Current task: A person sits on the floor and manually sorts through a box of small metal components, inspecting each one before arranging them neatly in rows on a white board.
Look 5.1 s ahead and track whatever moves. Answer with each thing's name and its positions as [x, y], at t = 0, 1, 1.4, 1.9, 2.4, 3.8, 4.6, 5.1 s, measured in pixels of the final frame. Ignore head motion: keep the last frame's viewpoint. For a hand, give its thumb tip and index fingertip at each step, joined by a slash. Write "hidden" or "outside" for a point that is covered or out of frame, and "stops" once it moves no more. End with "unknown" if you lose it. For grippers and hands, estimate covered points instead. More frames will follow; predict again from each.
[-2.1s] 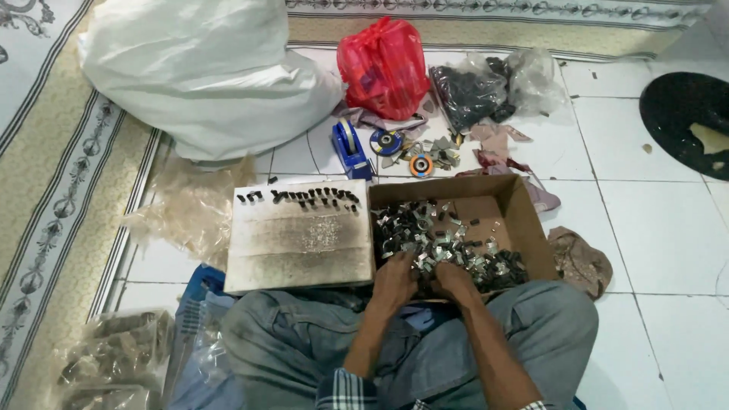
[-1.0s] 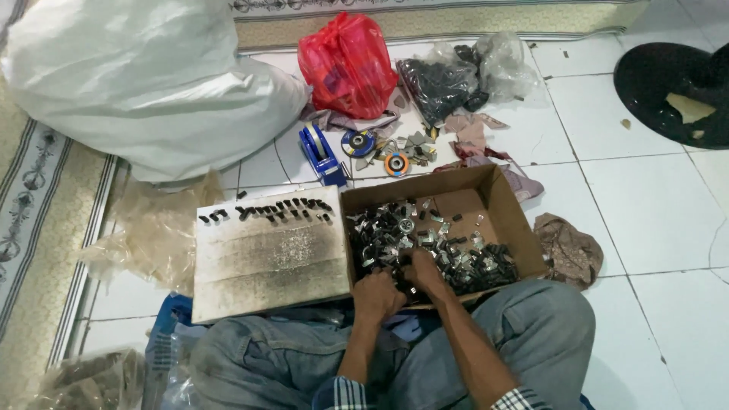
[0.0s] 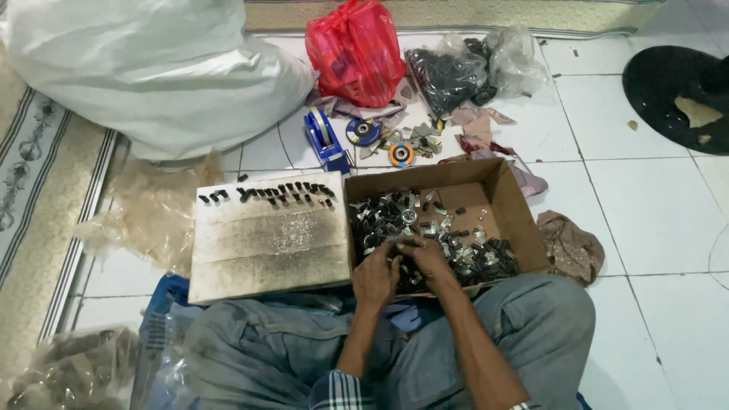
left hand: [397, 259]/[392, 248] [398, 270]/[387, 242] [395, 272]/[384, 245] [391, 265]/[386, 244] [394, 266]/[387, 245] [397, 269]/[388, 244] [397, 241]/[394, 234] [393, 242]/[393, 236]
right hand: [400, 246]/[402, 241] [417, 236]/[426, 236] [444, 241]/[454, 245] [453, 219]/[453, 214] [441, 249]/[448, 237] [430, 237]/[432, 242] [414, 228]/[415, 220] [410, 236]/[411, 221]

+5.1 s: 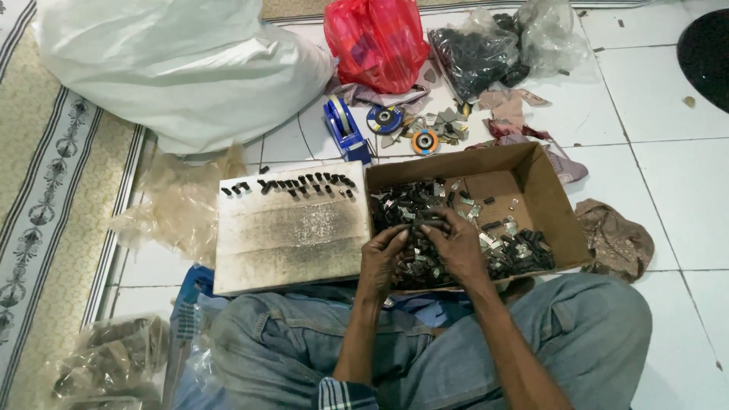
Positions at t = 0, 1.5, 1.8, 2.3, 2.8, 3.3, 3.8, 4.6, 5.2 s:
small black metal component: [415, 225] [418, 232] [412, 228] [343, 223] [304, 184] [303, 180] [304, 182] [295, 189] [295, 189]
left hand: [406, 235]/[407, 229] [414, 239]/[412, 234] [403, 236]/[404, 230] [327, 238]/[329, 226] [283, 209]/[279, 194] [294, 213]/[283, 187] [297, 213]/[286, 189] [294, 214]/[299, 216] [426, 235]/[428, 228]
right hand: [424, 228]/[424, 213] [425, 238]/[421, 230] [411, 242]/[418, 232] [340, 239]/[329, 214] [301, 185]/[296, 182] [299, 182]/[298, 182] [300, 183]/[298, 183] [499, 231]/[497, 224] [449, 237]/[453, 236]

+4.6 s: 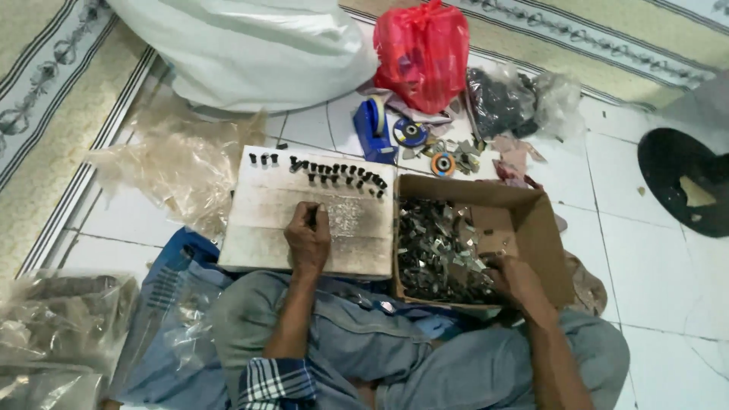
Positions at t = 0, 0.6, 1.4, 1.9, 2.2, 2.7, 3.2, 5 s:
left hand: [321, 208]/[324, 212] [439, 258]/[441, 252] [449, 264]/[447, 255] [461, 258]/[458, 249] [444, 260]/[449, 247] [433, 279]/[439, 260] [442, 273]/[445, 257] outside
right hand: [490, 268]/[486, 261] [448, 264]/[450, 263] [449, 247]/[445, 241] [445, 254]/[443, 247] [443, 253]/[437, 245] [434, 254]/[431, 254] [448, 262]/[441, 254] unknown

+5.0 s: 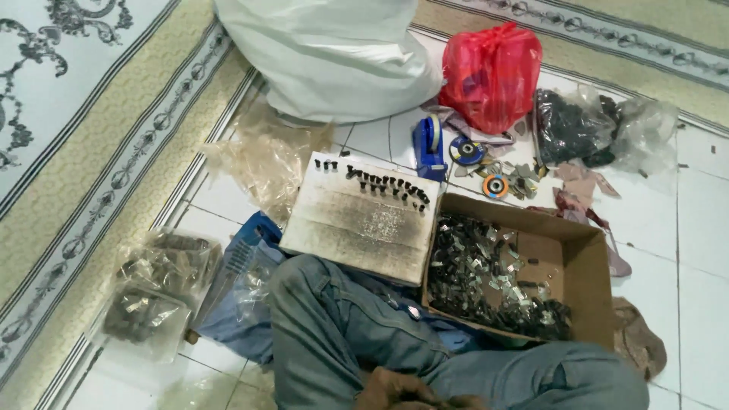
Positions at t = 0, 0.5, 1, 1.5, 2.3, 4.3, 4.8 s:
small black metal component: hidden [421, 326] [376, 237] [372, 189] stops
left hand: [426, 409]/[434, 407] [411, 333]/[421, 320] [378, 247]/[376, 229] [370, 213]/[369, 190] [369, 206]/[368, 185] [459, 292]/[454, 300] [461, 295]/[455, 301]

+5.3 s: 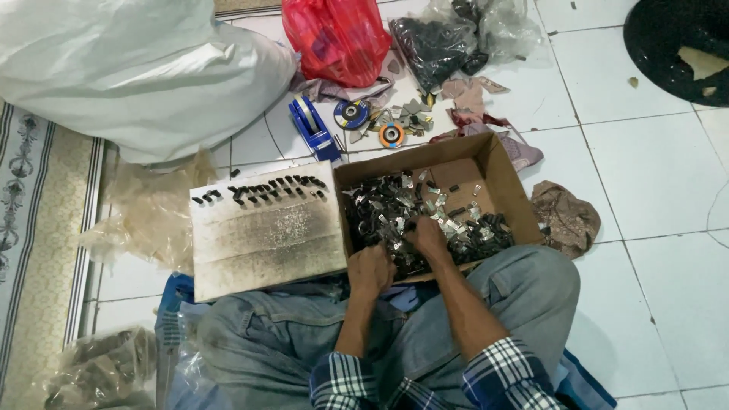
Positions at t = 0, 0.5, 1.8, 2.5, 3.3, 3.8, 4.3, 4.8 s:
small black metal component: hidden hidden hidden hidden hidden hidden [396, 233] [381, 224]
left hand: [383, 249]/[381, 264] [390, 252]/[386, 258] [397, 264]/[392, 265] [392, 253]/[385, 258] [386, 259]/[382, 263] [387, 257]/[382, 253] [385, 233]/[382, 226] [376, 233]/[376, 224]
right hand: [409, 234]/[410, 223] [418, 207]/[421, 206] [397, 216]/[397, 207] [396, 214]/[392, 209] [434, 203]/[440, 199] [430, 203]/[435, 209] [393, 241]/[389, 233] [392, 236]/[390, 224]

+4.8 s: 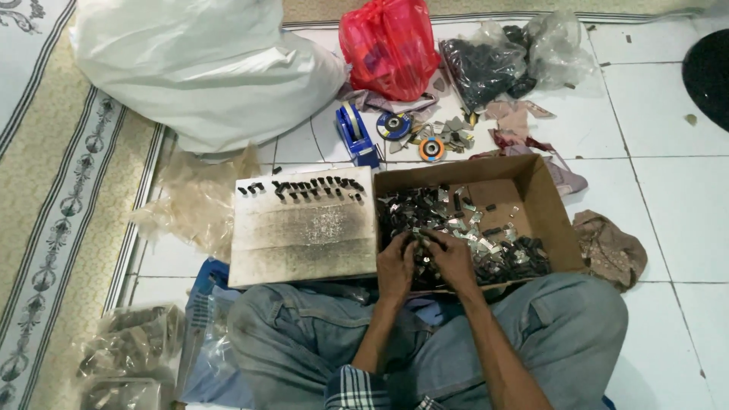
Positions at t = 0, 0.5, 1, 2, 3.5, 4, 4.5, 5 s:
small black metal component: [416, 236] [418, 243] [420, 243] [400, 269] [407, 320] [397, 312] [363, 286] [305, 222]
left hand: [411, 243]/[412, 235] [414, 251]/[413, 243] [417, 251]/[419, 245] [390, 275]/[390, 263] [398, 331]/[401, 321] [390, 321]/[396, 305] [355, 297]/[359, 283] [306, 243]/[299, 223]
right hand: [425, 249]/[424, 237] [421, 245]/[421, 237] [423, 240]/[423, 238] [412, 278]/[413, 260] [423, 330]/[417, 322] [409, 327]/[405, 313] [377, 299]/[371, 282] [312, 231]/[309, 213]

